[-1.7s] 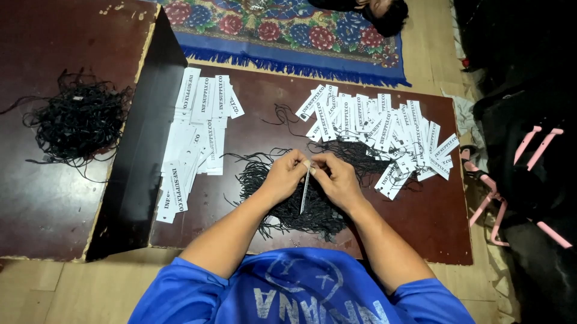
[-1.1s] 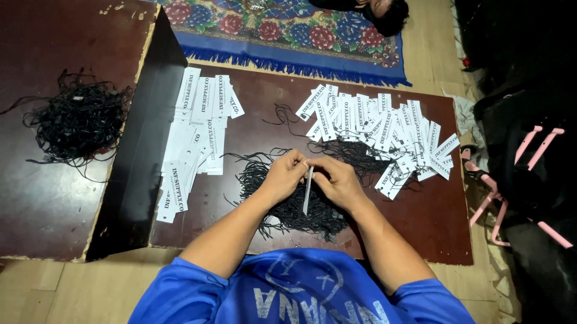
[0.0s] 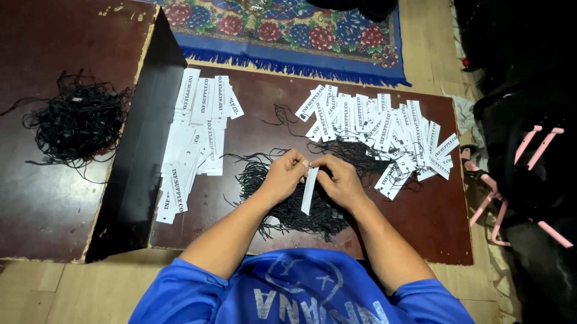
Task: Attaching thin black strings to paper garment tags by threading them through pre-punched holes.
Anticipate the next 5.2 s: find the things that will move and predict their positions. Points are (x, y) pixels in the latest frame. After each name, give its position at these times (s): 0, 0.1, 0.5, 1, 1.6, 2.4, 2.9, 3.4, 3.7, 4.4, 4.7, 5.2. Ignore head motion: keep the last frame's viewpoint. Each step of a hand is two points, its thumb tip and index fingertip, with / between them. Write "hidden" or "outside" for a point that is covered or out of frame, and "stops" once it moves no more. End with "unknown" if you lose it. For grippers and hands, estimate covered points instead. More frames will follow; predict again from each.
white printed paper tag: (309, 191) (309, 191) (308, 191) (310, 189) (309, 189) (307, 188) (314, 147) (317, 143) (317, 143) (321, 138) (323, 136) (337, 131)
left hand: (305, 163)/(308, 167) (305, 162)/(307, 166) (304, 163)/(307, 166) (305, 163)/(307, 165) (303, 163)/(307, 165) (303, 161)/(305, 163) (303, 158)/(305, 160) (297, 153)/(296, 154) (296, 152)/(295, 154) (309, 163)/(306, 167) (302, 160)/(299, 165) (300, 158)/(296, 163)
right hand: (318, 170)/(312, 165) (318, 170)/(313, 164) (315, 171)/(309, 165) (318, 169)/(313, 164) (317, 168)/(312, 163) (320, 169)/(315, 164) (326, 159)/(324, 162) (329, 157)/(327, 159) (328, 157)/(326, 160) (330, 155)/(329, 158) (331, 154)/(330, 157) (341, 149)/(338, 152)

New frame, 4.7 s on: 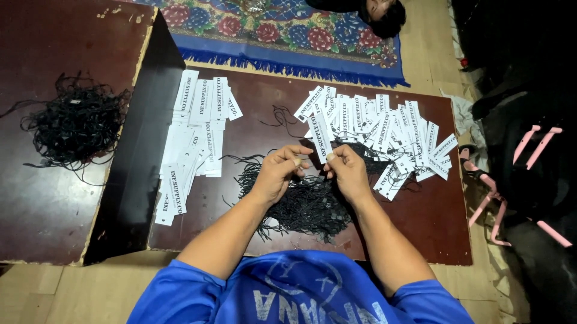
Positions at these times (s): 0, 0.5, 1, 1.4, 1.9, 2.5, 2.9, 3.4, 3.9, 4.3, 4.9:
white printed paper tag: (321, 138) (335, 132) (350, 126) (386, 115) (379, 119) stops
thin black string: (315, 166) (316, 163) (322, 162) (370, 156) (369, 158) hidden hidden hidden hidden hidden hidden
thin black string: hidden hidden hidden hidden hidden hidden hidden (306, 169) (313, 163) (319, 159) (321, 159)
left hand: (300, 161)/(297, 166) (298, 160)/(294, 165) (302, 161)/(299, 165) (298, 158)/(299, 159) (306, 166)/(307, 166) (284, 154)/(291, 145) (287, 155)/(293, 146) (299, 164)/(302, 161) (300, 163)/(299, 164) (292, 159)/(292, 160) (297, 164)/(296, 164)
right hand: (330, 155)/(328, 158) (339, 150)/(337, 153) (351, 148)/(350, 148) (386, 141)/(395, 132) (382, 139)/(387, 134) (310, 173)/(311, 172) (306, 177)/(308, 175) (313, 173)/(317, 173) (329, 160)/(324, 160) (348, 156)/(342, 151) (353, 154)/(348, 149)

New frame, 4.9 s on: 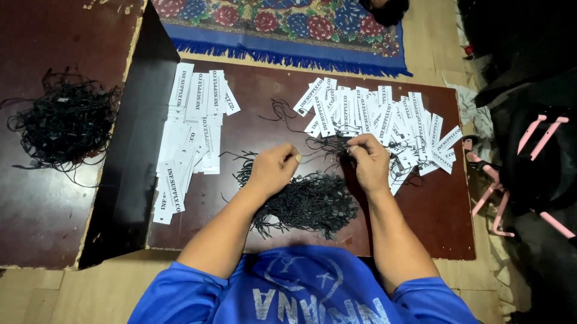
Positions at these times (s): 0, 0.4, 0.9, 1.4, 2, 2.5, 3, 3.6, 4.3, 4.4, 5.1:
white printed paper tag: (174, 187) (174, 187) (174, 187) (174, 187) (174, 187) (174, 187) hidden hidden (168, 164) (172, 161) (276, 147)
thin black string: (322, 154) (312, 159) (313, 158) (309, 158) (309, 165) stops
left hand: (297, 160)/(296, 159) (300, 159)/(301, 159) (301, 157)/(302, 158) (297, 153)/(300, 147) (305, 165)/(311, 151) (273, 138)/(273, 130) (191, 169)/(173, 166) (189, 155)/(185, 146) (186, 136)/(179, 143) (189, 131)/(182, 140) (275, 141)/(278, 126)
right hand: (354, 148)/(350, 143) (327, 157)/(325, 148) (329, 156)/(325, 159) (324, 162)/(325, 164) (308, 170)/(309, 169) (315, 163)/(314, 166) stops

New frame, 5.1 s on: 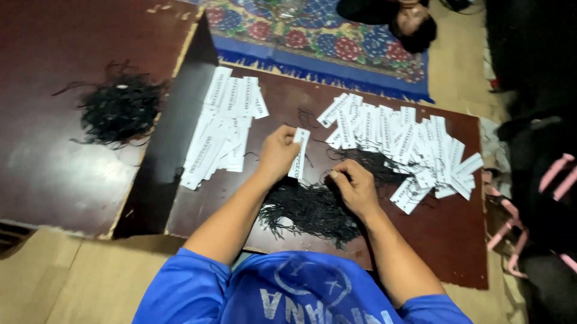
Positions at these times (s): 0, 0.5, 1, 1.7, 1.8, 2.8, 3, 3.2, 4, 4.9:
white printed paper tag: (298, 153) (330, 175) (326, 180) (323, 181) (323, 181) (324, 190) (325, 191) stops
thin black string: (328, 175) (341, 167) (340, 169) (338, 169) (338, 169) (337, 173) stops
left hand: (298, 147)/(302, 134) (334, 163)/(340, 153) (336, 173)/(340, 161) (332, 168)/(338, 163) (333, 170)/(338, 164) (331, 170)/(332, 171) stops
right hand: (332, 171)/(332, 173) (343, 164)/(341, 166) (342, 166)/(340, 169) (341, 167)/(340, 172) (339, 167)/(339, 172) (335, 171)/(336, 176) (336, 171)/(336, 176) (335, 170)/(335, 174) (334, 171)/(333, 172) (334, 173)/(334, 166)

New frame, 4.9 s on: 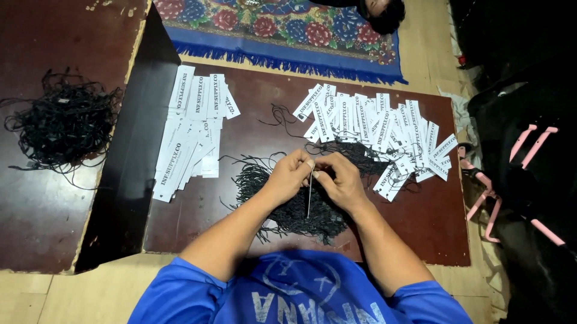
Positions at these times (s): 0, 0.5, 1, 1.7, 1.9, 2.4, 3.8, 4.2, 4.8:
white printed paper tag: (310, 191) (302, 186) (340, 134) (330, 136) (337, 132) (340, 131) hidden hidden hidden
left hand: (311, 162)/(313, 167) (304, 156)/(307, 160) (298, 154)/(299, 152) (298, 152)/(294, 157) (290, 146)/(285, 151) (297, 151)/(294, 155) (300, 156)/(302, 153) (304, 174)/(307, 171) (307, 175)/(305, 175)
right hand: (315, 170)/(314, 162) (319, 169)/(321, 170) (341, 152)/(341, 155) (336, 153)/(336, 155) (342, 150)/(342, 153) (348, 148)/(353, 147) (319, 174)/(317, 171) (316, 181)/(323, 179) (324, 169)/(322, 170)

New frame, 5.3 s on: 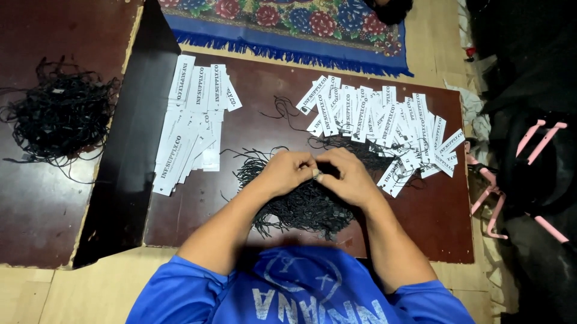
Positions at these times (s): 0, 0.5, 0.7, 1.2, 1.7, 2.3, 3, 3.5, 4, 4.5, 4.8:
white printed paper tag: (173, 159) (173, 159) (173, 159) (173, 159) (173, 159) (173, 159) hidden hidden hidden (166, 155) (180, 144)
left hand: (313, 173)/(314, 172) (307, 165)/(307, 165) (305, 163)/(305, 162) (308, 161)/(312, 152) (317, 163)/(323, 151) (301, 143)/(304, 136) (190, 148)/(181, 146) (197, 144)/(187, 139) (194, 142)/(184, 137) (184, 124)/(181, 132) (204, 115)/(206, 118)
right hand: (319, 177)/(314, 163) (352, 166)/(346, 176) (364, 165)/(356, 174) (327, 163)/(331, 158) (313, 171)/(312, 169) (320, 164)/(321, 168) stops

